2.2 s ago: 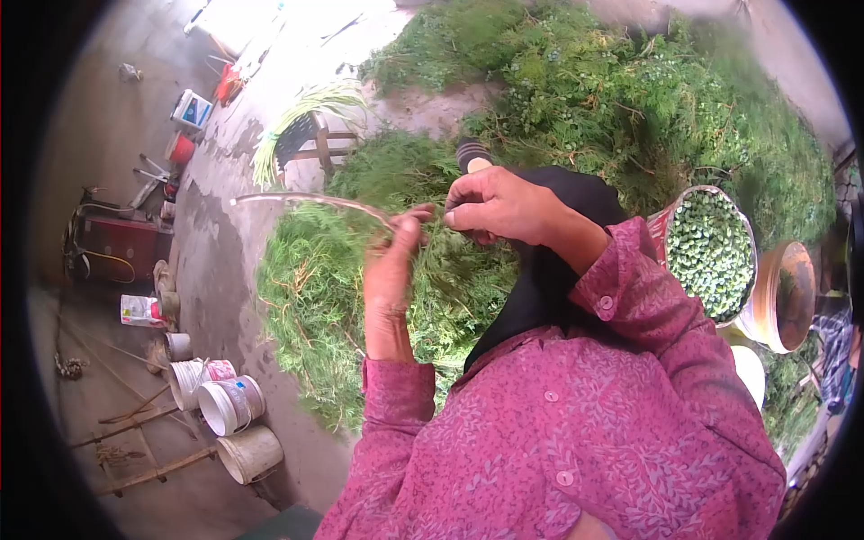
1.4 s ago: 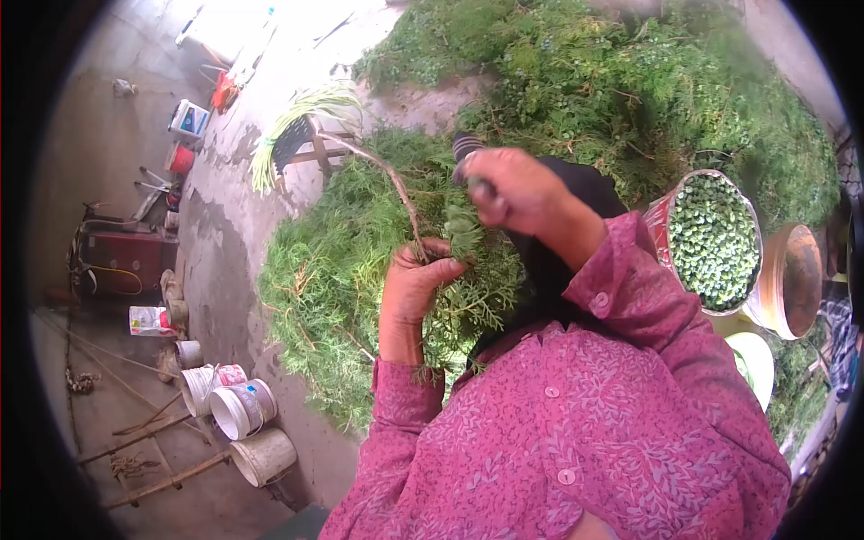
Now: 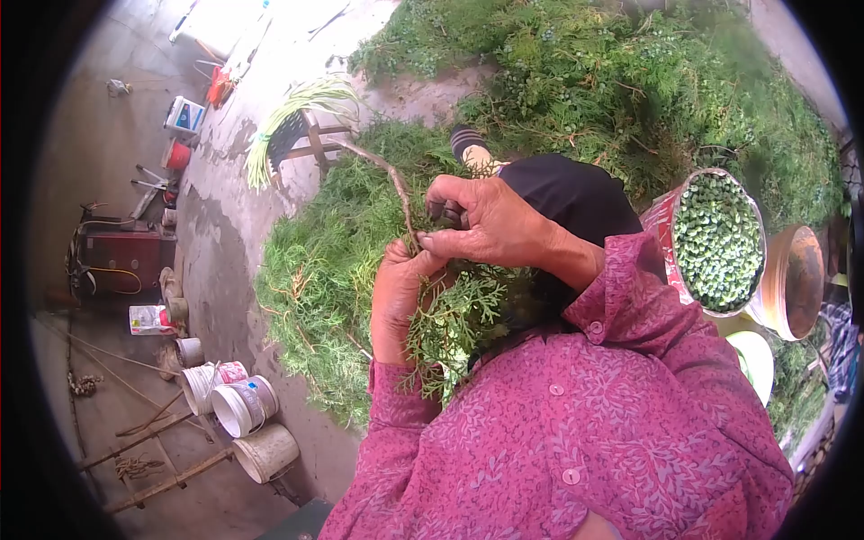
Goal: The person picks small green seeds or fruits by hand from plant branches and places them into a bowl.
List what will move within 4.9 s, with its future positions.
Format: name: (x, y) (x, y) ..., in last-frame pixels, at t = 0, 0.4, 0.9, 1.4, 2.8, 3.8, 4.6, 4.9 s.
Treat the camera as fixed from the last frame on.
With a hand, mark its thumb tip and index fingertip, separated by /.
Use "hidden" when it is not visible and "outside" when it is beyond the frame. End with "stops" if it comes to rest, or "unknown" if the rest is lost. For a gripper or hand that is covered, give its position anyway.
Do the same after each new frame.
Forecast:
leafy cypress branch with brown stem: (424, 263) (424, 261) (418, 263) (418, 264) (428, 269) (411, 271) (384, 259) (389, 244)
left hand: (441, 243)/(443, 242) (442, 245)/(445, 240) (442, 263)/(449, 257) (434, 265)/(446, 260) (429, 250)/(446, 256) (391, 232)/(399, 224) (388, 227)/(384, 230) (384, 213)/(394, 215)
right hand: (430, 243)/(439, 218) (433, 241)/(441, 223) (449, 198)/(447, 195) (441, 203)/(428, 193) (489, 133)/(480, 147) (718, 209)/(713, 191) (415, 257)/(417, 239) (415, 243)/(417, 233)

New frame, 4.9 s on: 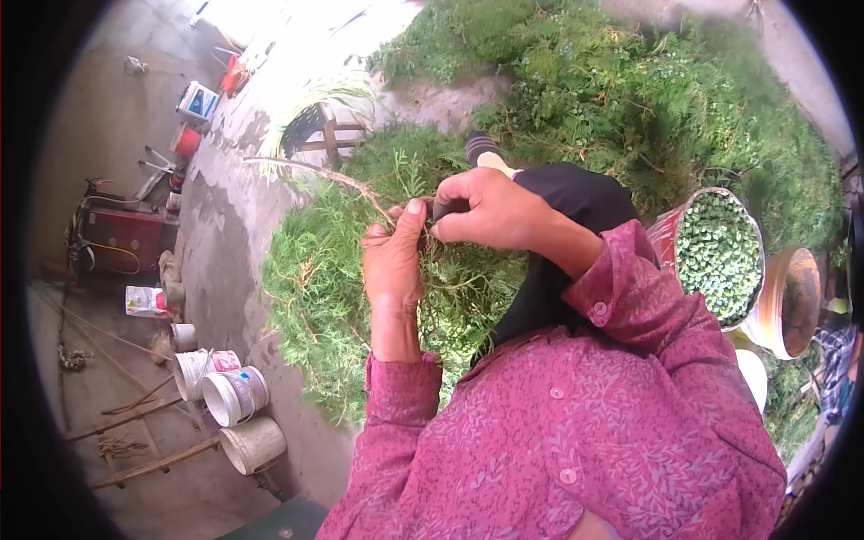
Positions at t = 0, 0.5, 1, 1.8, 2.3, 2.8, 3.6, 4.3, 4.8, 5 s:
leafy cypress branch with brown stem: (412, 232) (362, 221) (382, 222) (424, 216) (411, 217) (386, 231) (415, 211) (414, 209) (415, 208) (372, 210)
left hand: (409, 201)/(418, 205) (314, 213)/(336, 202) (341, 201)/(363, 190) (415, 207)/(437, 206) (430, 224)/(415, 213) (380, 223)/(394, 207) (399, 207)/(411, 202) (409, 197)/(402, 196) (413, 203)/(405, 200) (364, 202)/(365, 201)
right hand: (439, 232)/(440, 223) (480, 169)/(472, 164) (454, 259)/(450, 228) (450, 212)/(452, 209) (449, 225)/(457, 228) (467, 198)/(457, 198) (450, 232)/(462, 216) (456, 229)/(471, 225) (458, 236)/(463, 230) (462, 273)/(461, 280)

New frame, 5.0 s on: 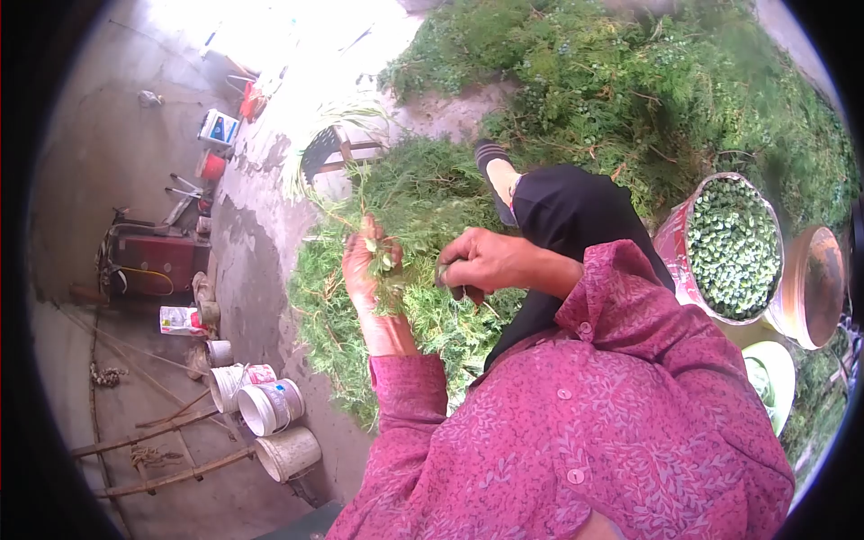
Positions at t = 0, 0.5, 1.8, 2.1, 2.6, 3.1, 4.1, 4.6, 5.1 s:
leafy cypress branch with brown stem: (371, 229) (400, 225) (400, 223) (402, 225) (404, 227) (389, 237) (406, 254) (401, 225) (404, 221)
handful of small green seeds: hidden hidden hidden (457, 256) (464, 265) (669, 175) hidden hidden hidden
left hand: (362, 224)/(365, 222) (402, 220)/(385, 212) (383, 214)/(397, 218) (385, 213)/(399, 218) (394, 216)/(400, 222) (370, 230)/(375, 230) (395, 230)/(405, 219) (395, 219)/(400, 215) (404, 216)/(413, 213)
right hand: (453, 282)/(454, 288) (430, 233)/(436, 237) (438, 236)/(435, 215) (436, 238)/(431, 233) (442, 247)/(444, 257) (672, 153)/(658, 165) (779, 272)/(777, 270) (668, 173)/(661, 168) (449, 261)/(445, 244)

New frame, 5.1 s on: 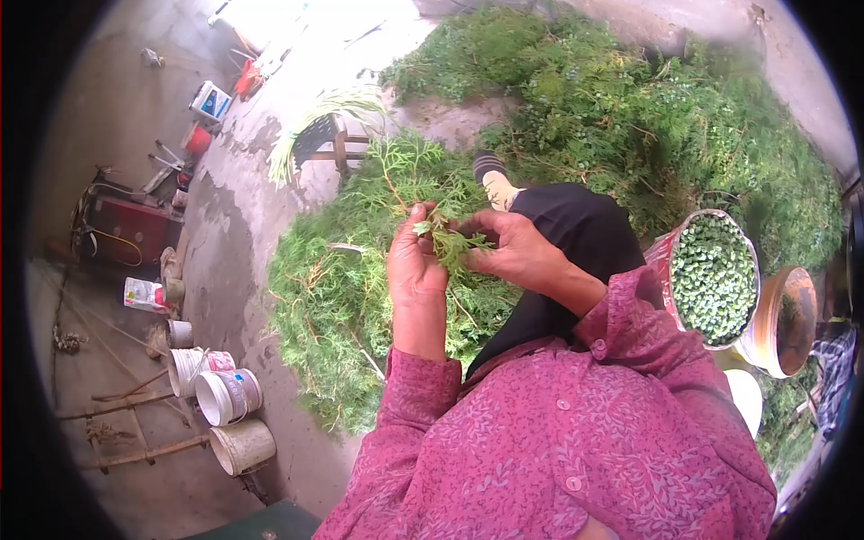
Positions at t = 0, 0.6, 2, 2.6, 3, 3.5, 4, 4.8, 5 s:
leafy cypress branch with brown stem: (419, 212) (443, 199) (442, 206) (394, 198) (434, 203) (410, 202) (441, 201) (375, 205) (364, 212)
left hand: (417, 208)/(425, 207) (444, 200)/(434, 197) (441, 206)/(421, 204) (405, 200)/(369, 201) (441, 207)/(409, 202) (433, 205)/(401, 197) (457, 213)/(426, 194) (386, 237)/(373, 197) (374, 250)/(364, 200)
right hand: (463, 258)/(457, 241) (487, 225)/(467, 217) (481, 242)/(473, 235) (504, 217)/(498, 213) (487, 220)/(482, 227) (478, 243)/(477, 267) (485, 222)/(485, 255) (705, 214)/(706, 216) (731, 254)/(736, 248)

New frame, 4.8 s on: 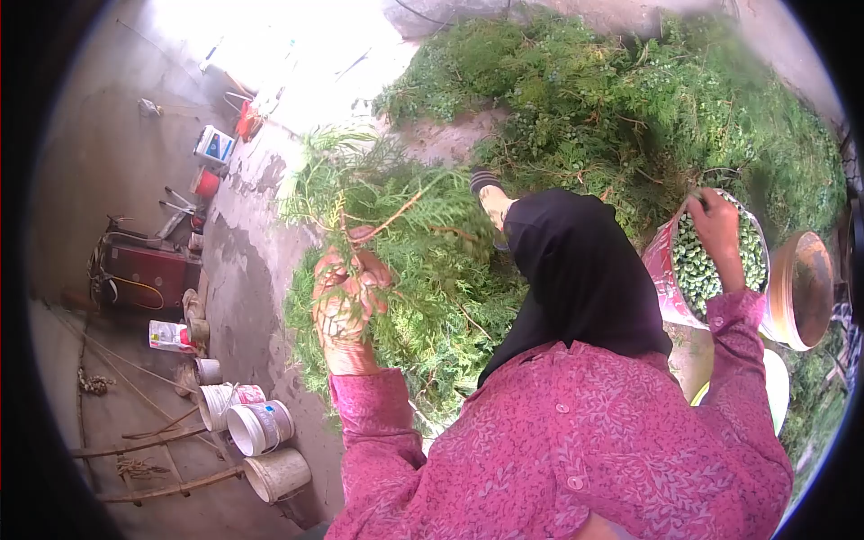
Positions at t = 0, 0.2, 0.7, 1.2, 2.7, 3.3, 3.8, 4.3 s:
leafy cypress branch with brown stem: (358, 240) (347, 248) (354, 243) (372, 228) (384, 252) (403, 242) (430, 246) (433, 249)
left hand: (369, 268)/(357, 233) (358, 281)/(348, 236) (332, 259)/(343, 226) (335, 242)/(368, 205) (380, 229)/(399, 237) (389, 237)/(399, 247) (414, 233)/(425, 238) (420, 236)/(425, 245)
right hand: (693, 197)/(695, 199) (730, 232)/(735, 225) (676, 181)/(677, 171) (444, 232)/(432, 222) (454, 233)/(445, 244) (449, 276)/(456, 260) (450, 263)/(456, 234) (449, 257)/(453, 240)

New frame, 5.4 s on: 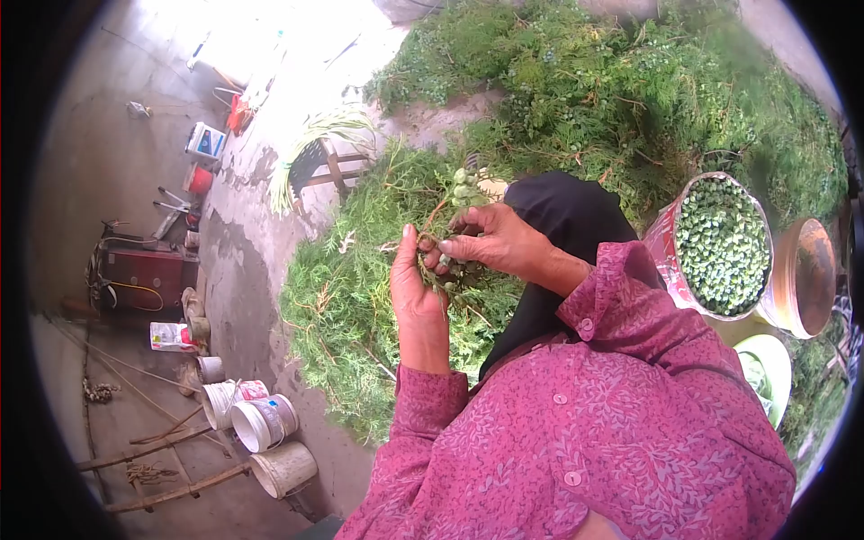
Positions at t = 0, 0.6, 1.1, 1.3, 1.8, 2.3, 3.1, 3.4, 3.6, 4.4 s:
leafy cypress branch with brown stem: (423, 236) (403, 234) (420, 236) (416, 235) (373, 237) (412, 251) (404, 247) (406, 245) (403, 247) (414, 243)
handful of small green seeds: hidden hidden hidden hidden hidden (477, 241) (472, 244) (475, 239) (475, 237) (476, 219)
left hand: (403, 224)/(412, 237) (383, 227)/(396, 238) (402, 227)/(408, 236) (398, 227)/(407, 237) (348, 232)/(369, 247) (416, 230)/(437, 222) (441, 236)/(435, 236) (450, 240)/(441, 235) (450, 242)/(438, 234) (423, 236)/(452, 219)
right hand: (449, 243)/(450, 243) (454, 233)/(452, 238) (446, 255)/(466, 249) (451, 254)/(471, 248) (474, 198)/(469, 199) (464, 197)/(453, 234) (461, 212)/(454, 232) (463, 206)/(454, 226) (462, 208)/(455, 226) (482, 175)/(463, 196)

